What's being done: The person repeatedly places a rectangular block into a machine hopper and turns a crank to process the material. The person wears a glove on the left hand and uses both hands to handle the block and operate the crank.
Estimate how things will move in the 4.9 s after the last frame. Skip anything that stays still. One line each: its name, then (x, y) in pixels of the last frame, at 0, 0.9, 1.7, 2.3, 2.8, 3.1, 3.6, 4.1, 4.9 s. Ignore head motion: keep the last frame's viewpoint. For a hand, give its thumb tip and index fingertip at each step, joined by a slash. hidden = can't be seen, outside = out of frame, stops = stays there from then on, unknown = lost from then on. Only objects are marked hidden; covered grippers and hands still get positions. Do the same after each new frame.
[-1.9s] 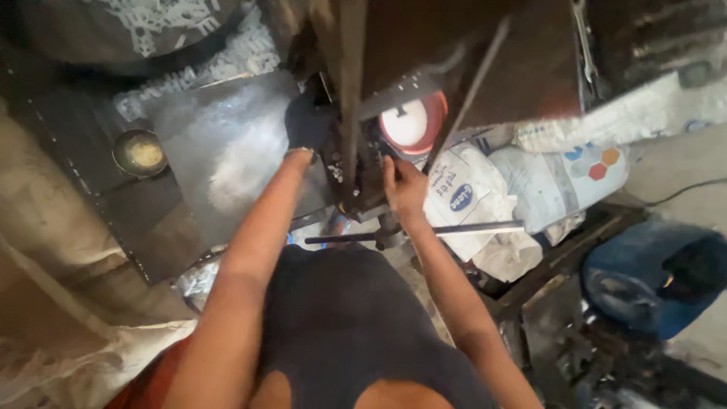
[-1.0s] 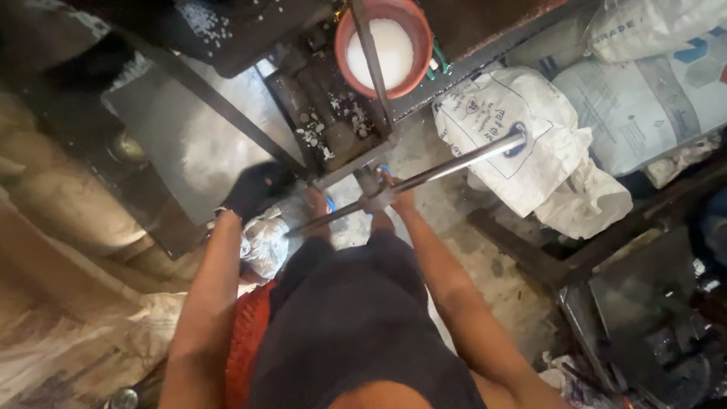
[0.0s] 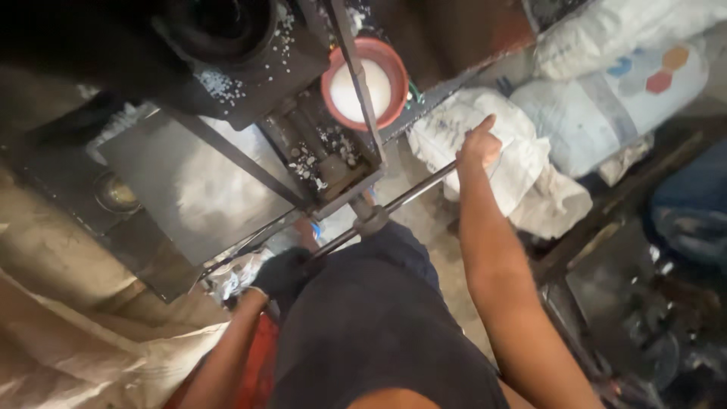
metal T-bar crank handle: (373, 219) (412, 217) (412, 217) (412, 217) (412, 217) (412, 217) (412, 217) (392, 213) (381, 206)
left hand: (315, 260)/(310, 245) (324, 153)/(332, 148) (330, 163)/(335, 158) (333, 166)/(335, 157) (328, 164)/(334, 161) (320, 162)/(325, 157) (312, 187)/(308, 177) (331, 257)/(320, 258) (318, 243)/(310, 245)

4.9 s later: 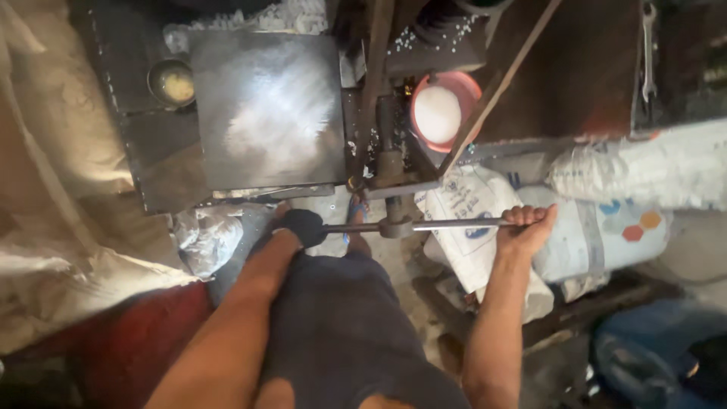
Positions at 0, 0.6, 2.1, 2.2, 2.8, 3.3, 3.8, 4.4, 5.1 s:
steel mold block with guide pins: hidden hidden (303, 94) (287, 107) (273, 119) (265, 104) (257, 122) stops
plain steel mold block: hidden hidden (312, 107) (298, 120) (284, 133) (277, 116) (277, 138) (290, 157) hidden
left hand: (320, 231)/(311, 231) (303, 169)/(310, 162) (316, 113)/(291, 84) (296, 132)/(268, 101) (282, 142)/(255, 109) (284, 126)/(245, 102) (220, 146)/(227, 142) (289, 183)/(273, 151) (352, 87)/(350, 77)
right hand: (558, 207)/(538, 218) (272, 227)/(280, 218) (402, 79)/(405, 77) (395, 77)/(397, 74) (402, 96)/(415, 80) (442, 101)/(452, 97) (260, 158)/(298, 112) (275, 180)/(304, 134) (402, 148)/(406, 142)

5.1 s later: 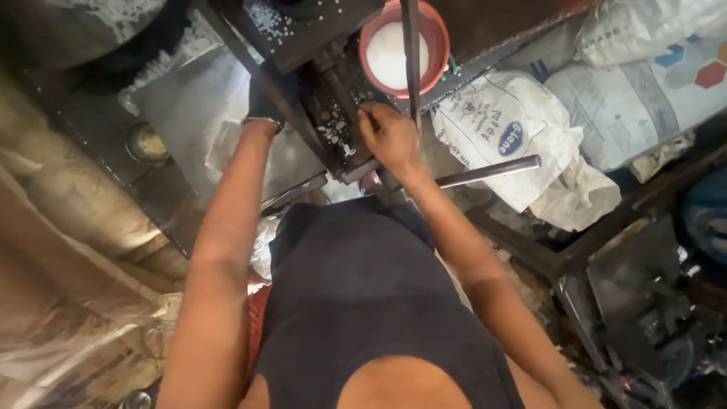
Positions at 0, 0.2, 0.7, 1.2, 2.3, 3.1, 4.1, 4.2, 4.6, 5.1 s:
steel mold block with guide pins: (224, 148) (224, 150) (225, 156) (232, 146) (208, 152) (199, 127) (216, 159) stops
plain steel mold block: hidden hidden hidden hidden (226, 156) (223, 139) (212, 140) (203, 143) hidden hidden
left hand: (295, 67)/(290, 57) (281, 72)/(274, 62) (256, 173)/(207, 135) (238, 141)/(238, 116) (202, 134)/(193, 122) (192, 134)/(183, 120) (223, 169)/(198, 163) (222, 170)/(199, 169) (283, 156)/(270, 144) (283, 78)/(273, 65)
right hand: (362, 111)/(364, 103) (362, 111)/(364, 103) (356, 108)/(361, 101) (359, 105)/(364, 104) (281, 172)/(281, 164) (278, 150)/(278, 155) (208, 139)/(202, 132) (203, 146)/(189, 137) (321, 141)/(321, 138) (349, 119)/(352, 114)

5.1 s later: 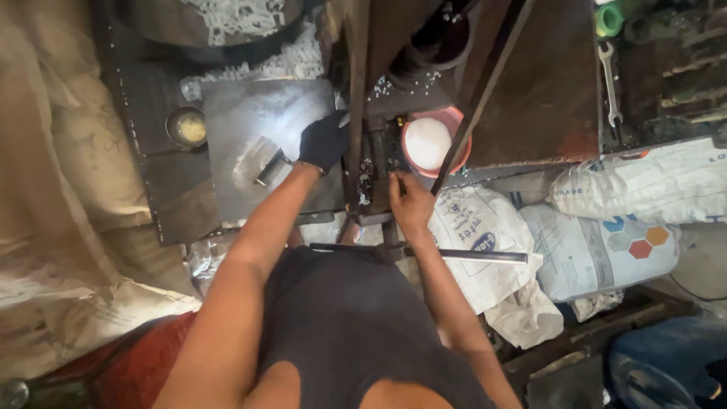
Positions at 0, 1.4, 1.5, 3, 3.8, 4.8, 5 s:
metal T-bar crank handle: (400, 251) (400, 251) (400, 251) (400, 252) (402, 247) (424, 244) (441, 256)
steel mold block with guide pins: (259, 161) (289, 145) (303, 138) hidden hidden hidden hidden
plain steel mold block: hidden (298, 154) (311, 147) hidden hidden hidden hidden
left hand: (349, 125)/(343, 113) (297, 168)/(275, 139) (306, 162)/(288, 130) (304, 147)/(308, 142) (333, 261)/(331, 258) (365, 208)/(358, 194) (386, 170)/(391, 169)
right hand: (393, 175)/(396, 172) (369, 185)/(368, 178) (399, 178)/(400, 170) (424, 232)/(429, 229) (516, 241)/(498, 225) (528, 204)/(515, 209) (662, 164)/(689, 155)

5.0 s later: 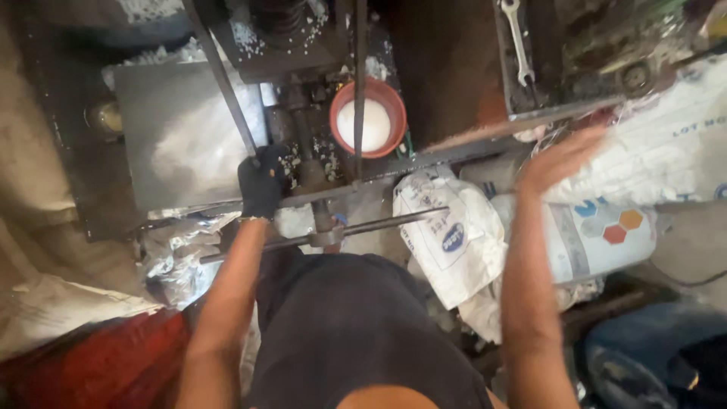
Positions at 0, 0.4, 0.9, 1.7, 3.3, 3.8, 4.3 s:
long green machine lever: hidden (687, 11) (678, 9) (668, 23) hidden hidden hidden
left hand: (275, 153)/(284, 154) (286, 161)/(294, 161) (292, 164)/(301, 165) (289, 164)/(294, 163) (255, 262)/(244, 260) (243, 264)/(235, 260) (247, 244)/(246, 241)
right hand: (581, 143)/(603, 131) outside outside outside (675, 83)/(691, 85) (463, 190)/(449, 199) (475, 205)/(450, 222)

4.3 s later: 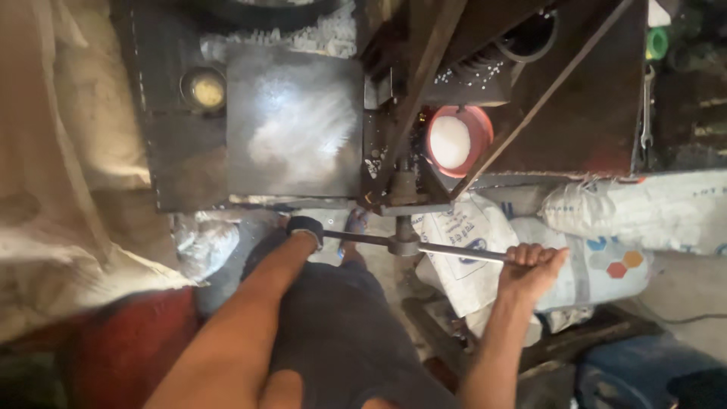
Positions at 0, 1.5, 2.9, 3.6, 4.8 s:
left hand: (316, 239)/(312, 234) (373, 114)/(371, 100) (263, 179)/(262, 168) (360, 128)/(356, 110) (308, 155)/(297, 112)
right hand: (570, 253)/(543, 264) (428, 110)/(422, 107) (285, 159)/(326, 121) (412, 177)/(415, 172) (409, 172)/(411, 169)

